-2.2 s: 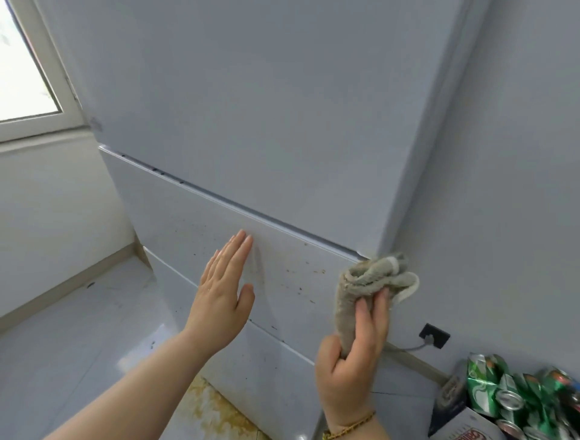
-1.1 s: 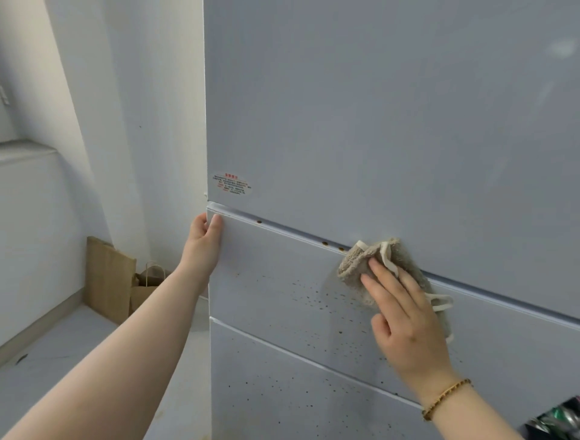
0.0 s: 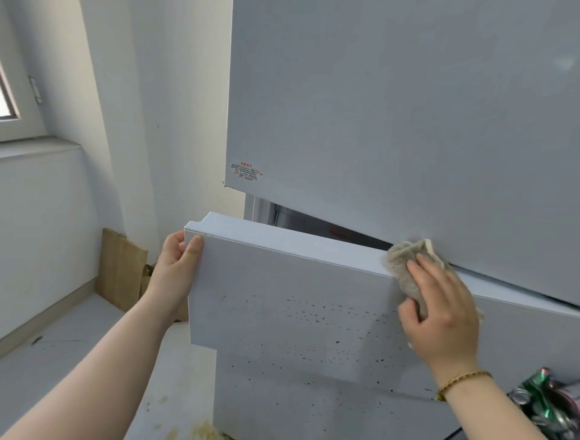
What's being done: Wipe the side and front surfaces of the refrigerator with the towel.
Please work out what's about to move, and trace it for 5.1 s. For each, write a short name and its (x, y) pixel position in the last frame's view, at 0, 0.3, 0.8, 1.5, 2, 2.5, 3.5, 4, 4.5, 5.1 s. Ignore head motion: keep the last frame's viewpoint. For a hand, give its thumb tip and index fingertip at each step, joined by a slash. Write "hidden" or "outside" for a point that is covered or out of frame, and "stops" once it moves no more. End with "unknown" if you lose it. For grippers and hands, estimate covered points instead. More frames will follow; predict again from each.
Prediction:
grey-beige towel: (419, 268) (367, 243) (280, 219) (258, 226) (257, 269) (245, 226) (275, 307) (311, 256) (351, 262) (332, 293)
short middle refrigerator door: (362, 322) (349, 300) (344, 293) stops
left hand: (197, 231)/(199, 229) (217, 208)/(220, 209) (215, 190)/(239, 197) (217, 201)/(227, 185) (219, 225)/(224, 188) (213, 213)/(221, 190) (244, 256)/(247, 224) (253, 253)/(245, 221) (270, 260)/(251, 222) (282, 261)/(263, 223)
right hand: (413, 287)/(408, 254) (350, 258)/(340, 238) (265, 226)/(250, 213) (263, 240)/(243, 224) (253, 278)/(247, 271) (232, 235)/(224, 223) (257, 327)/(261, 321) (300, 271)/(289, 253) (352, 275)/(338, 257) (336, 300)/(318, 287)

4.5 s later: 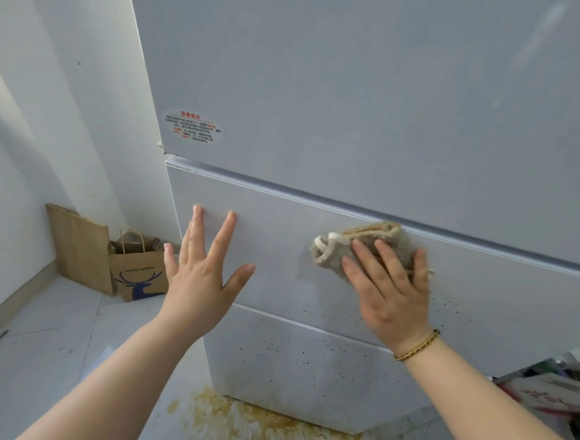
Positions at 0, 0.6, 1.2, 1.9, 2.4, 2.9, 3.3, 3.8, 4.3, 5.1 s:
grey-beige towel: (364, 249) (336, 286) (337, 315) (349, 326) (419, 286) (483, 287) (403, 333) (459, 348) (523, 317) (226, 237)
left hand: (250, 254)/(214, 206) (267, 258)/(234, 203) (280, 260)/(235, 208) (288, 264)/(242, 213) (315, 275)/(289, 228) (348, 296)/(331, 247) (353, 302)/(336, 255) (402, 319)/(418, 273) (387, 309)/(384, 261) (119, 195)/(175, 176)
right hand: (365, 266)/(346, 245) (344, 297)/(317, 278) (338, 333)/(311, 310) (353, 346)/(328, 323) (417, 304)/(403, 285) (490, 298)/(487, 277) (412, 362)/(400, 323) (450, 355)/(502, 341) (487, 325)/(550, 324) (216, 247)/(202, 228)

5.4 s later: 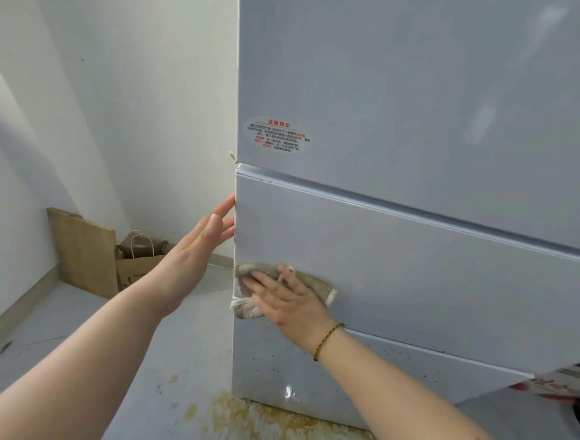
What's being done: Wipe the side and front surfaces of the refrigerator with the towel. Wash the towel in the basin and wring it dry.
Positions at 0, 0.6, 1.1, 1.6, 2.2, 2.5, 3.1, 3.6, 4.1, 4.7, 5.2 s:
grey-beige towel: (276, 286) (269, 271) (329, 323) (473, 372) outside outside outside outside outside outside hidden
left hand: (215, 214)/(243, 189) (211, 184)/(248, 192) (239, 217)/(245, 198) (415, 318)/(416, 282) outside outside outside outside outside/(579, 421) outside unknown
right hand: (273, 287)/(267, 287) (267, 273)/(250, 257) (325, 356)/(317, 341) (494, 434)/(480, 396) outside outside (570, 362)/outside outside outside outside unknown

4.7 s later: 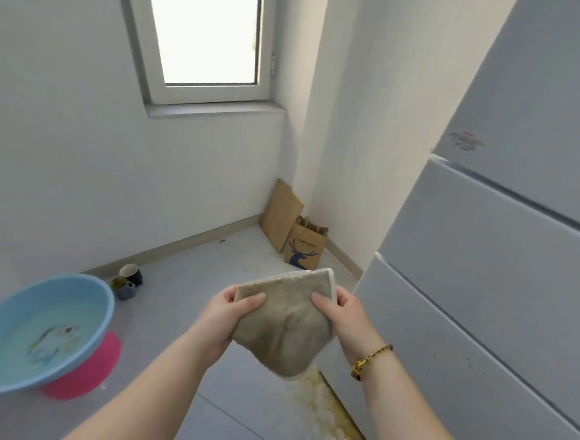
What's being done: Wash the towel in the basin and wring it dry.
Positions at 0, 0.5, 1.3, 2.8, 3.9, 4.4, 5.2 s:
grey-beige towel: (285, 319) (102, 286) (41, 322) (47, 337) (55, 344) (25, 333) (16, 318)
left hand: (266, 296)/(265, 291) (73, 267)/(73, 262) (15, 326)/(12, 327) (19, 316)/(36, 319) (28, 334)/(39, 338) (1, 323)/(15, 328) (9, 313)/(12, 313)
right hand: (308, 294)/(305, 292) (107, 268)/(112, 268) (50, 304)/(44, 301) (29, 312)/(34, 320) (50, 323)/(50, 325) (13, 321)/(22, 327) (23, 335)/(12, 320)

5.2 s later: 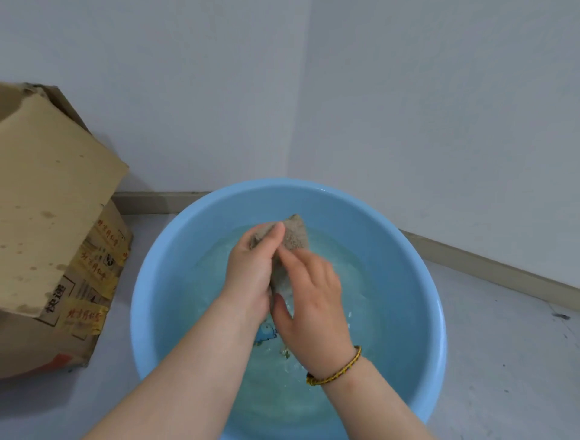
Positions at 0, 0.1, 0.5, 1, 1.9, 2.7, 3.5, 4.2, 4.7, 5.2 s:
grey-beige towel: (285, 240) (284, 244) (298, 255) (284, 273) (298, 303) (312, 291) (259, 280) (280, 284) (304, 239) hidden
left hand: (283, 222)/(285, 224) (275, 210)/(287, 214) (264, 207)/(287, 223) (260, 208)/(268, 238) (328, 305)/(326, 311) (292, 299)/(293, 277) (242, 223)/(248, 237) (277, 227)/(274, 245) (294, 234)/(306, 195) unknown
right hand: (274, 292)/(278, 240) (267, 277)/(314, 219) (310, 282)/(314, 249) (285, 291)/(284, 266) (324, 243)/(317, 251) (296, 313)/(309, 307) (253, 297)/(266, 297) (269, 322)/(283, 313) (280, 267)/(298, 256) unknown

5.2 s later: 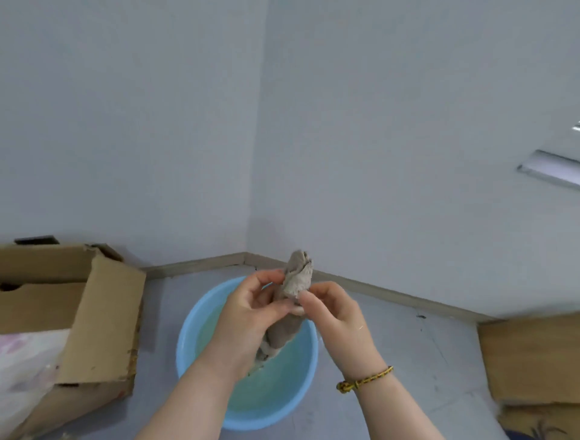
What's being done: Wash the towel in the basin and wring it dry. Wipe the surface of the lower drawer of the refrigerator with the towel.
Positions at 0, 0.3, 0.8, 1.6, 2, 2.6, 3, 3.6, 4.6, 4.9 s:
grey-beige towel: (290, 299) (553, 369) hidden hidden hidden hidden hidden hidden hidden hidden
left hand: (305, 304)/(289, 281) outside/(576, 354) unknown
right hand: (285, 293)/(294, 295) (551, 345)/outside unknown

